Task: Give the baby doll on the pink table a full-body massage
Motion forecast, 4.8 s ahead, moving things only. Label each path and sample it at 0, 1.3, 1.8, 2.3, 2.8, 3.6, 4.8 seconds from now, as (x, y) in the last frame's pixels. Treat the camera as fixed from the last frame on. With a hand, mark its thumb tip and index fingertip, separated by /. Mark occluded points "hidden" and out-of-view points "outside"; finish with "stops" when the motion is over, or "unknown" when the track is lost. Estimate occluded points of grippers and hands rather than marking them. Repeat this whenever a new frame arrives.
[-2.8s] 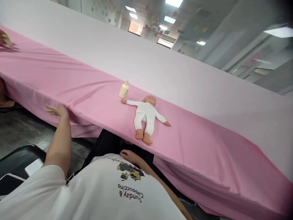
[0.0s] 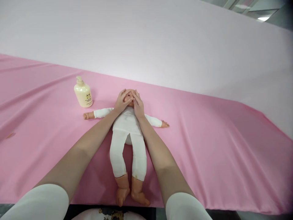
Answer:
left hand: (131, 97)/(130, 90) (131, 96)/(131, 90) (132, 96)/(131, 90) (132, 97)/(131, 90) (131, 97)/(132, 91) (130, 95)/(129, 89) (126, 92)/(126, 88)
right hand: (134, 97)/(131, 91) (134, 96)/(133, 90) (134, 96)/(134, 89) (135, 96)/(133, 90) (134, 96)/(132, 90) (134, 96)/(134, 89) (140, 93)/(137, 90)

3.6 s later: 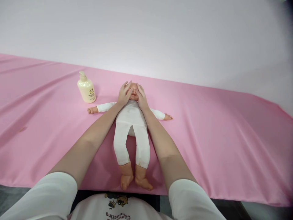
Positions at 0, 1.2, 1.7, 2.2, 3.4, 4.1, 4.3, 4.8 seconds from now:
left hand: (132, 89)/(131, 83) (128, 86)/(128, 83) (128, 86)/(128, 82) (127, 85)/(128, 82) (130, 90)/(128, 83) (129, 90)/(128, 83) (128, 88)/(128, 82) (129, 91)/(128, 82)
right hand: (137, 89)/(136, 83) (142, 87)/(139, 84) (141, 87)/(139, 82) (140, 87)/(135, 87) (140, 92)/(139, 87) (139, 95)/(138, 86) (140, 96)/(139, 86) (138, 97)/(139, 86)

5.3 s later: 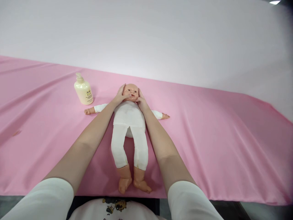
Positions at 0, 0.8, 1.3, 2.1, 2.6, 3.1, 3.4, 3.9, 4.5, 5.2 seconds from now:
left hand: (130, 96)/(126, 83) (126, 94)/(125, 84) (124, 91)/(125, 83) (130, 91)/(126, 83) (130, 91)/(127, 83) (125, 86)/(126, 83) (124, 86)/(126, 84) (124, 88)/(125, 84) (132, 95)/(126, 84) (131, 97)/(125, 84)
right hand: (135, 100)/(137, 88) (137, 94)/(137, 88) (137, 93)/(138, 89) (134, 92)/(139, 87) (136, 91)/(138, 86) (139, 89)/(137, 87) (138, 90)/(136, 87) (136, 92)/(137, 87) (136, 100)/(139, 88) (136, 102)/(139, 88)

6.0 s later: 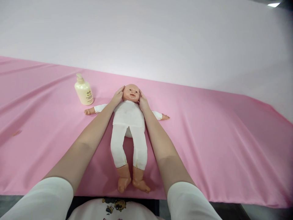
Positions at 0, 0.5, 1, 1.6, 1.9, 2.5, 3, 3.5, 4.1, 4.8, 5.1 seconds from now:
left hand: (124, 91)/(125, 85) (133, 97)/(125, 85) (132, 97)/(125, 85) (129, 95)/(126, 84) (129, 94)/(125, 84) (128, 91)/(124, 85) (133, 100)/(125, 84) (131, 102)/(125, 84) (129, 101)/(125, 85) (127, 94)/(127, 84) (126, 91)/(127, 85)

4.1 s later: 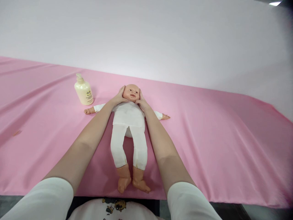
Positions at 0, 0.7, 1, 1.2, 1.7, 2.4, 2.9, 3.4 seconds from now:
left hand: (129, 101)/(125, 85) (127, 94)/(127, 84) (126, 91)/(127, 85) (125, 92)/(125, 85) unknown
right hand: (135, 103)/(140, 89) (136, 98)/(138, 88) (135, 93)/(138, 88) (136, 91)/(138, 88) (138, 91)/(139, 86) (135, 92)/(139, 85) (139, 90)/(139, 85) unknown

